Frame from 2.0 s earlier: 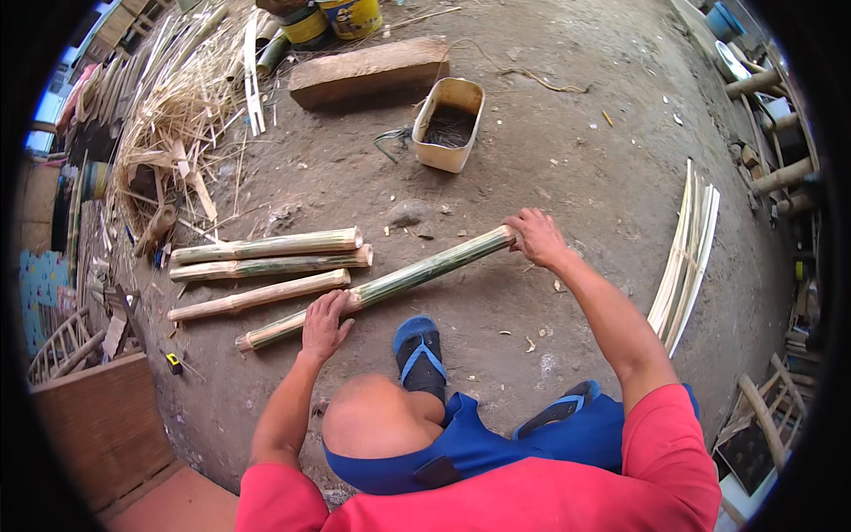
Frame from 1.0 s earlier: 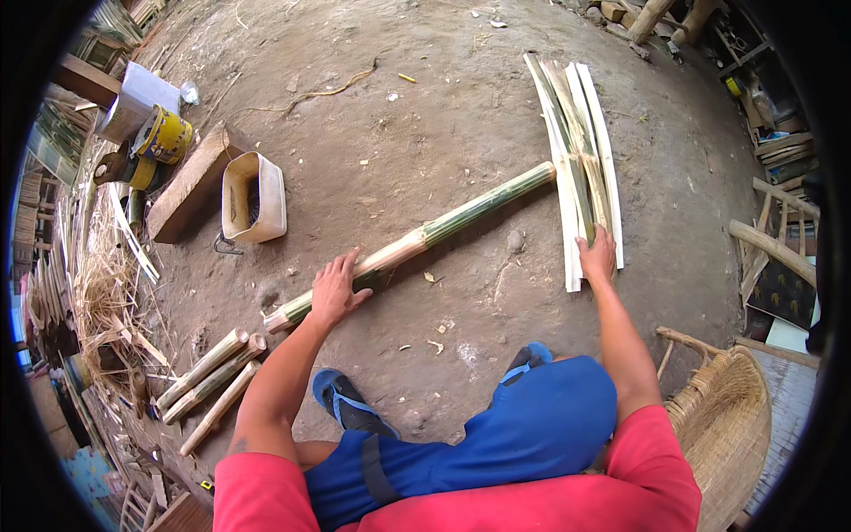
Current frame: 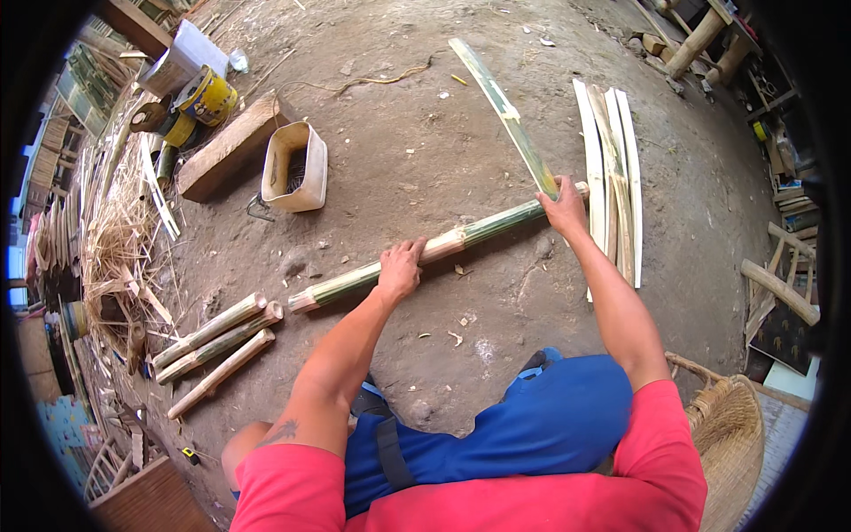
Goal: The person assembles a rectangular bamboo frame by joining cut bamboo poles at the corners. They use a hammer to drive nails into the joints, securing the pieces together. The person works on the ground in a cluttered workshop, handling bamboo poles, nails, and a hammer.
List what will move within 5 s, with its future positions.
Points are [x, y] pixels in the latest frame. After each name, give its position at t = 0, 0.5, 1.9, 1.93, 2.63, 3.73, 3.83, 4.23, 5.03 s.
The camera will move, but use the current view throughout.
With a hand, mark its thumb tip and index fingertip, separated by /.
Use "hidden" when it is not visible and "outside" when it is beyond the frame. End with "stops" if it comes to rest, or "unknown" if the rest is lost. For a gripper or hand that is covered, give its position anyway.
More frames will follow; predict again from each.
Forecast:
green bamboo pole: [445, 243] [446, 245] [445, 257] [445, 257] [441, 262] [440, 273] [441, 272] [445, 264] [443, 260]
flat green bamboo slat: [508, 114] [502, 134] [513, 143] [513, 143] [536, 119] [538, 125] stops
left hand: [414, 267]/[424, 236] [421, 278]/[414, 242] [359, 299]/[349, 273] [361, 301]/[351, 275] [360, 311]/[353, 285] [340, 328]/[329, 301] [342, 329]/[332, 302] [359, 313]/[349, 282] [397, 298]/[400, 264]
right hand: [539, 197]/[556, 182] [539, 224]/[557, 201] [557, 228]/[572, 217] [557, 230]/[571, 218] [566, 200]/[581, 186] [517, 251]/[502, 228] [517, 249]/[504, 227] [524, 230]/[527, 209] [577, 203]/[590, 197]

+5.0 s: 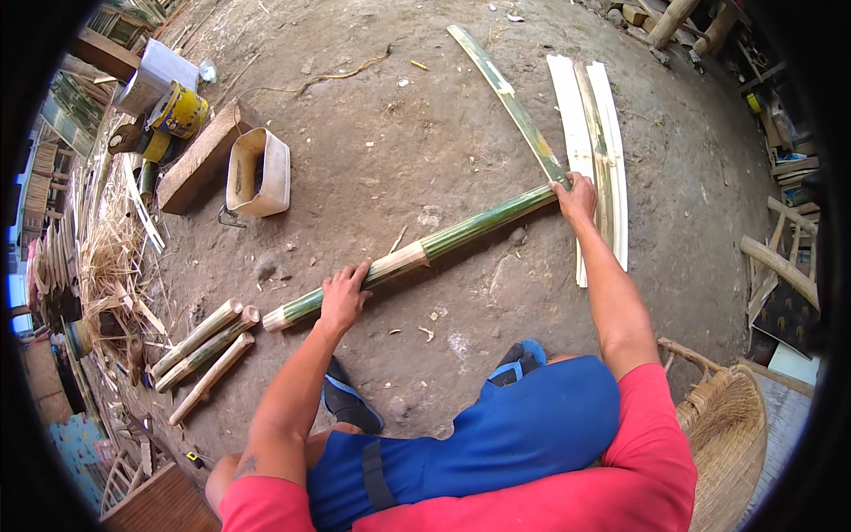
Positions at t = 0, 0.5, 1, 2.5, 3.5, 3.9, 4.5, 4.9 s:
green bamboo pole: [420, 251] [418, 254] [417, 252] [419, 253] [400, 266] stops
thin pale bamboo pole: [211, 379] [211, 379] [211, 379] [211, 379] [211, 379] [211, 379] [211, 379] [219, 358]
left hand: [367, 295]/[367, 260] [364, 297]/[365, 261] [363, 296]/[364, 260] [369, 295]/[364, 263] [269, 253]/[263, 233] [267, 343]/[264, 335] [244, 354]/[236, 338] [259, 329]/[244, 311]
right hand: [553, 184]/[568, 176] [548, 178]/[562, 169] [556, 175]/[563, 167] [551, 194]/[568, 182] [434, 160]/[435, 140] [356, 266]/[355, 247] [336, 278]/[340, 261] [331, 280]/[336, 263]

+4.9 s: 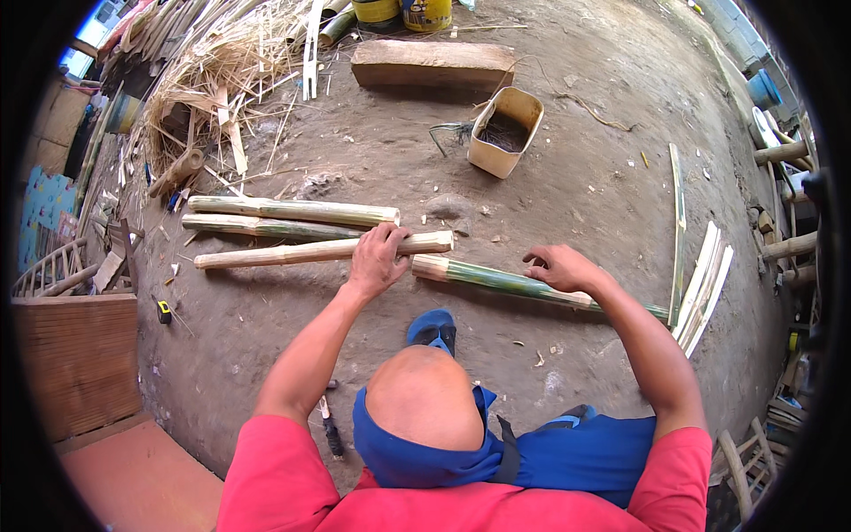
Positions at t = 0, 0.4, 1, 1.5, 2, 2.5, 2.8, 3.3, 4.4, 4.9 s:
thin pale bamboo pole: [322, 250] [365, 261] [374, 270] [369, 283] [277, 263] [264, 282] stops
thick green bamboo pole: [286, 227] [286, 227] [286, 227] [286, 227] [286, 227] [292, 230] [363, 217] [511, 157] [636, 103] [613, 120]
piece of tan twine: [585, 109] [585, 109] [585, 109] [585, 109] [585, 109] [585, 109] [585, 109] [585, 109] [585, 109] [519, 72]
left hand: [403, 258]/[408, 232] [460, 276]/[468, 247] [422, 287]/[433, 257] [415, 300]/[431, 272] [301, 277]/[312, 253] [307, 261]/[308, 236] [313, 241]/[322, 206] [451, 163]/[465, 129] [583, 68]/[599, 48] [492, 63]/[487, 63]
right hand: [525, 272]/[527, 259] [502, 257]/[500, 250] [514, 275]/[516, 267] [512, 295]/[511, 278] [434, 250]/[440, 239] [400, 260]/[410, 233] [517, 230]/[520, 200] [663, 192]/[656, 179] [680, 158]/[687, 131] [655, 156]/[657, 136]

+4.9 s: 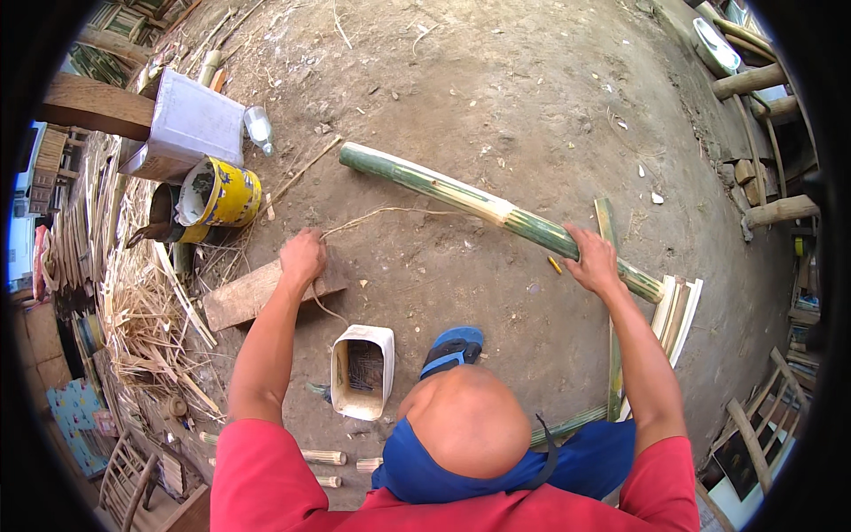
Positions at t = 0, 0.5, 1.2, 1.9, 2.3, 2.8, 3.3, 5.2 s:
flat green bamboo slat: [614, 313] [614, 313] [618, 279] [612, 280] [617, 306] [617, 306] [616, 304] [617, 326]
thick green bamboo pole: [503, 213] [462, 229] [493, 231] [465, 221] [597, 313] stops
cream plastic nail container: [362, 371] [362, 371] [362, 371] [362, 371] [362, 371] [486, 299] [532, 295] [532, 295]
piece of tan twine: [359, 219] [403, 210] [403, 210] [403, 210] [403, 210] hidden hidden hidden
left hand: [322, 243]/[319, 238] [364, 247]/[360, 225] [478, 241]/[488, 206] [490, 230]/[500, 196] [396, 328]/[401, 284] [500, 267]/[513, 271] [501, 274]/[501, 268] [486, 527]/[486, 523]
right hand: [567, 262]/[568, 225] [509, 247]/[497, 217] [606, 276]/[625, 261] [601, 277]/[623, 258] [574, 287]/[594, 263] [634, 327]/[645, 312] [624, 390]/[629, 385] [361, 505]/[353, 510]

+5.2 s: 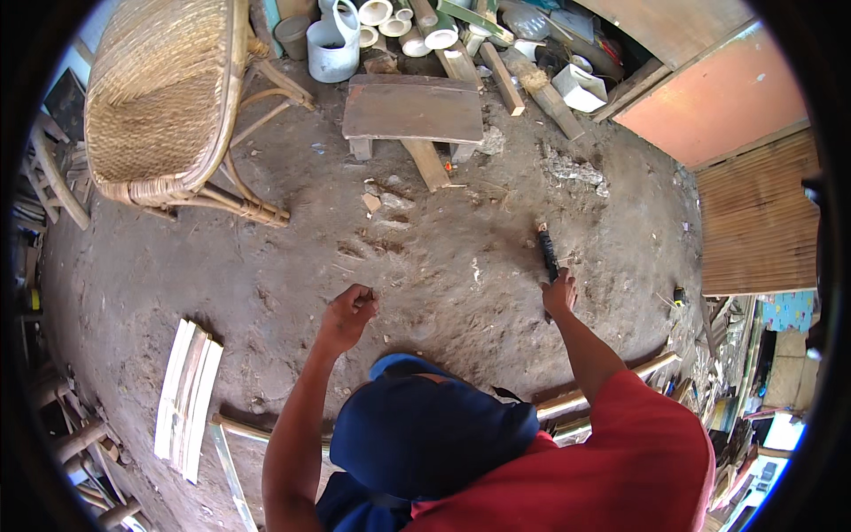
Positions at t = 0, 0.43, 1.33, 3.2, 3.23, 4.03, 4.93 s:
green bamboo pole: [266, 436] [266, 436] [266, 436] [293, 461] [294, 461] [293, 450] [300, 440]
claw hammer: [551, 266] [442, 276] [270, 354] stops
small metal nails: [364, 301] [308, 338] [242, 459] [229, 464] [229, 457] [228, 424] [228, 423]
left hand: [371, 301]/[370, 298] [309, 343]/[308, 341] [240, 457]/[240, 455] [231, 463]/[230, 464] [232, 455]/[230, 456] [232, 425]/[226, 425] [233, 424]/[225, 424]
right hand: [547, 284]/[561, 273] [434, 281]/[430, 264] [261, 365]/[252, 358] [275, 419]/[259, 394] [276, 420]/[260, 395] [270, 424]/[256, 399] [271, 425]/[255, 401]

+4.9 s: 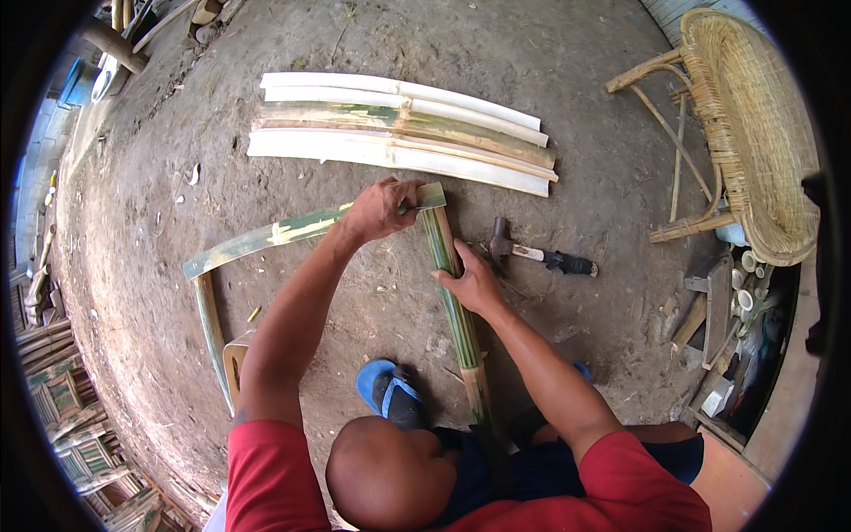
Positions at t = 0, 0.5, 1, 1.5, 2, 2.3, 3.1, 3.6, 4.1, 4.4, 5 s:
claw hammer: [539, 255] [537, 257] [515, 238] [473, 226] [471, 227] [533, 212] [478, 230] [495, 199] [515, 180] [484, 200] [500, 204]
small metal nails: [410, 206] [411, 188] [410, 196] [414, 199] [413, 202] [412, 201] [417, 188] [421, 187] [423, 189] hidden hidden
left hand: [410, 214]/[405, 203] [414, 193]/[418, 182] [406, 202]/[411, 195] [409, 204]/[415, 196] [411, 205]/[413, 199] [410, 207]/[415, 198] [416, 188]/[418, 182] [425, 187]/[424, 184] [426, 190]/[425, 184] [430, 213]/[426, 182] [418, 216]/[418, 186]
right hand: [437, 273]/[454, 239] [505, 253]/[513, 240] [516, 246]/[520, 240] [476, 239]/[481, 224] [475, 241]/[481, 229] [496, 217]/[500, 196] [480, 246]/[487, 241] [502, 229]/[503, 218] [507, 215]/[515, 192] [491, 229]/[501, 223] [510, 233]/[518, 228]

